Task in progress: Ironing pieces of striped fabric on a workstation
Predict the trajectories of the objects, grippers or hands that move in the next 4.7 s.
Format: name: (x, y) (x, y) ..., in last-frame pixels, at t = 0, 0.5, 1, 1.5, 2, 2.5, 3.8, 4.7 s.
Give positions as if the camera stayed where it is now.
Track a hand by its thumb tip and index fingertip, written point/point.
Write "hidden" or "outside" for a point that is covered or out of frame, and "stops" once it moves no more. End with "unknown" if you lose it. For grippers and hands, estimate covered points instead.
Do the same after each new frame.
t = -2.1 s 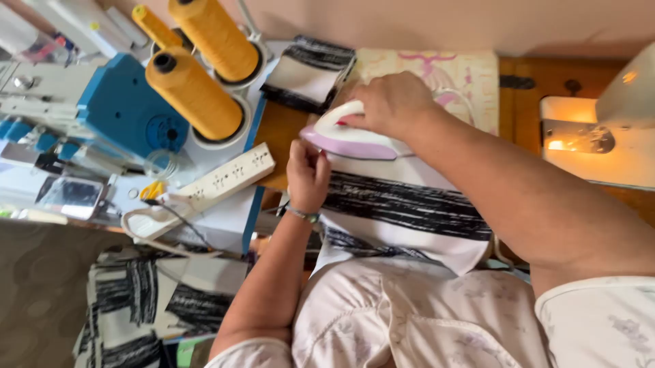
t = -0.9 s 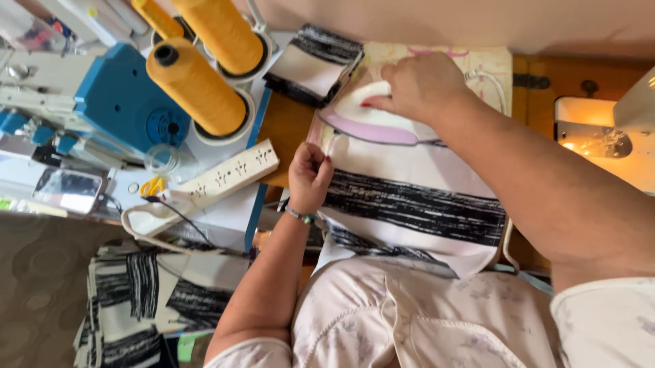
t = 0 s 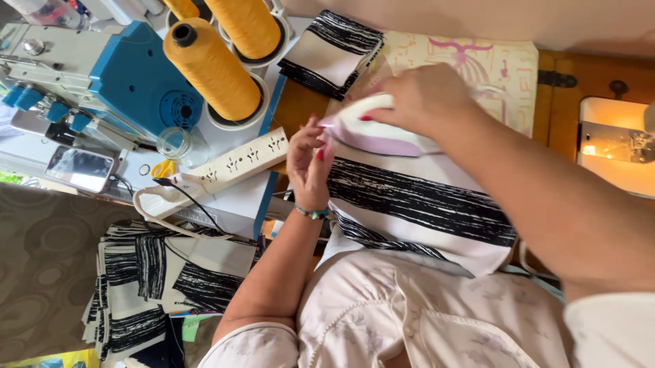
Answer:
white and lilac iron: (381, 131) (453, 172) (485, 147) (508, 55) (508, 55) (516, 69) (490, 69) (481, 149)
black and white striped fabric piece: (420, 204) (420, 204) (420, 204) (426, 195) (422, 165) (414, 136) (413, 140) (414, 146)
left hand: (320, 150)/(323, 144) (335, 184)/(334, 184) (344, 134)/(343, 126) (349, 137)/(347, 112) (326, 105)/(347, 90) (343, 128)/(339, 93) (340, 133)/(343, 111) (334, 125)/(339, 104)
right hand: (364, 117)/(386, 99) (442, 161)/(467, 144) (477, 139)/(513, 103) (474, 97)/(479, 94) (521, 83)/(519, 88) (516, 47)/(531, 23) (483, 32)/(514, 33) (466, 130)/(494, 119)

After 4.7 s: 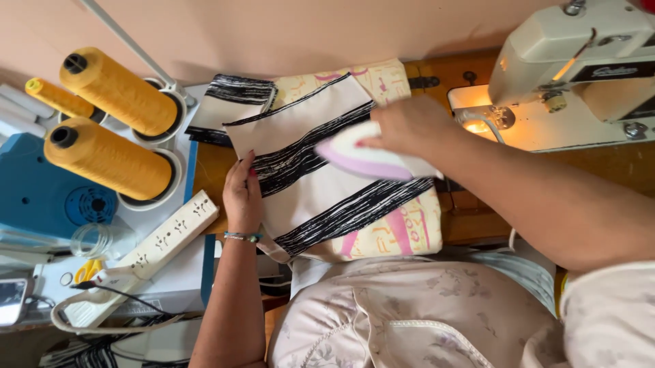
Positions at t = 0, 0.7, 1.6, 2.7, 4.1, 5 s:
white and lilac iron: (374, 155) (345, 229) (377, 126) (546, 248) (342, 164) (374, 136)
black and white striped fabric piece: (327, 169) (314, 164) (328, 166) (390, 79) (359, 122) (359, 122)
left hand: (253, 170)/(252, 151) (242, 164)/(249, 151) (256, 168)/(257, 156) outside/(304, 12) (256, 169)/(244, 148) (251, 164)/(251, 149)
right hand: (360, 143)/(382, 127) (345, 228)/(355, 209) (361, 107)/(387, 104) (566, 240)/(572, 244) (333, 160)/(354, 142) (360, 125)/(390, 113)

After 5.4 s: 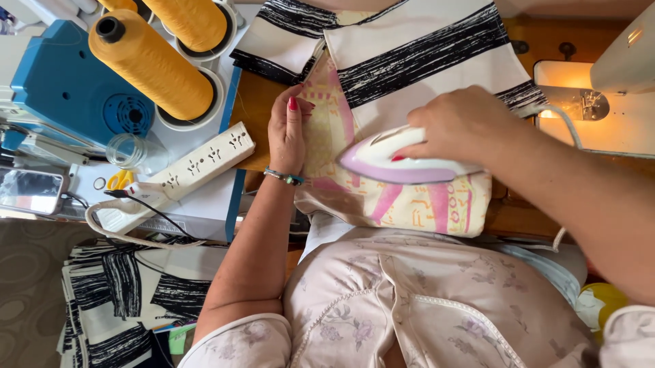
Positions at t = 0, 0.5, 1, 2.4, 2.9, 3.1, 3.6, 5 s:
white and lilac iron: (407, 158) (413, 154) (385, 94) (403, 124) outside outside outside outside
black and white striped fabric piece: (430, 77) (430, 77) (430, 77) (430, 77) (430, 77) (430, 77) (430, 77) (420, 116)
left hand: (290, 101)/(299, 87) (288, 100)/(299, 86) (279, 102)/(295, 88) (284, 100)/(299, 88) (318, 113)/(323, 109) (322, 116)/(327, 112) (367, 168)/(393, 150) (326, 31)/(331, 22)
right hand: (403, 153)/(423, 135) (414, 154)/(434, 132) (367, 89)/(401, 65) (383, 119)/(408, 103) outside outside outside (537, 28)/(540, 23)

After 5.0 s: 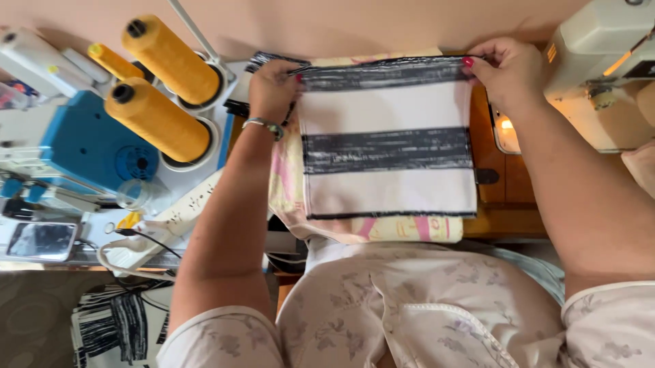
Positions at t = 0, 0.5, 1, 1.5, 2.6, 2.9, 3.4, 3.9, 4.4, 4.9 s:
black and white striped fabric piece: (387, 141) (384, 179) (385, 178) (415, 197) (398, 176) (403, 179) (425, 195) (394, 133) (374, 142) (378, 147)
left hand: (297, 80)/(300, 72) (305, 206)/(308, 202) (310, 213)/(312, 203) (299, 182)/(305, 169) (404, 165)/(399, 132) (411, 176)/(406, 137) (405, 189)/(398, 122) (357, 119)/(357, 106) (353, 171)/(349, 174) (387, 146)/(390, 142)
right hand: (468, 61)/(469, 57) (469, 204)/(465, 202) (468, 213)/(462, 203) (523, 157)/(523, 142) (420, 159)/(425, 143) (419, 169)/(422, 154) (442, 174)/(448, 151) (439, 111)/(433, 88) (421, 167)/(409, 166) (419, 170)/(408, 170)

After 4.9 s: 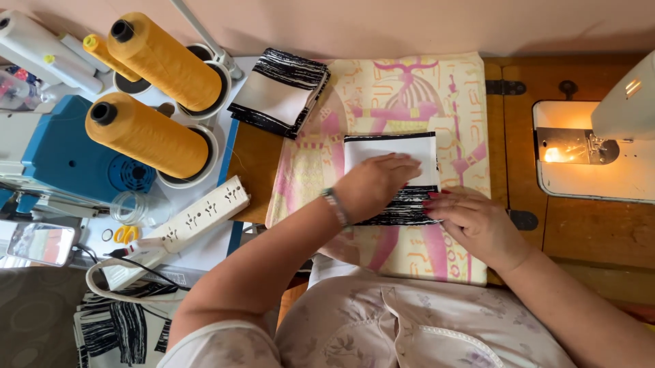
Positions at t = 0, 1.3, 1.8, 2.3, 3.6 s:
white and lilac iron: hidden hidden (339, 244) (359, 177) (382, 241)
black and white striped fabric piece: (394, 178) (389, 187) (388, 200) (386, 192) (384, 192)
left hand: (405, 180)/(409, 176) (340, 205)/(330, 175) (362, 236)/(359, 224) (358, 228)/(357, 226) (320, 207)/(324, 204)

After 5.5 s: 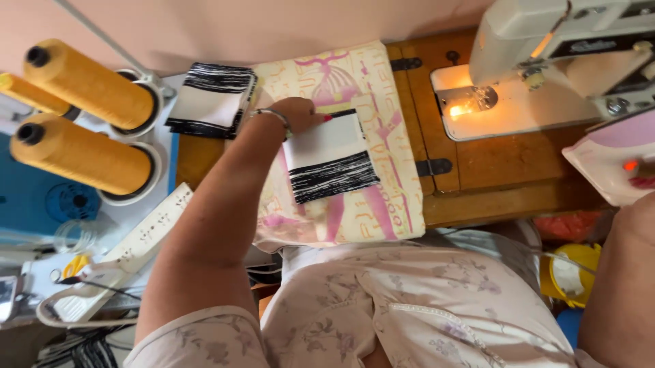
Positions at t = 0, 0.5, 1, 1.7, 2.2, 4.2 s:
white and lilac iron: (617, 158) (554, 146) hidden hidden hidden hidden
black and white striped fabric piece: (330, 156) (318, 142) (224, 83) (191, 101) (162, 134) (162, 134)
black and white striped fabric piece: hidden hidden hidden hidden outside (106, 351)
left hand: (332, 123)/(307, 129) (310, 106)/(306, 103) (200, 48)/(197, 52) (236, 121)/(242, 122) outside/(211, 364) outside

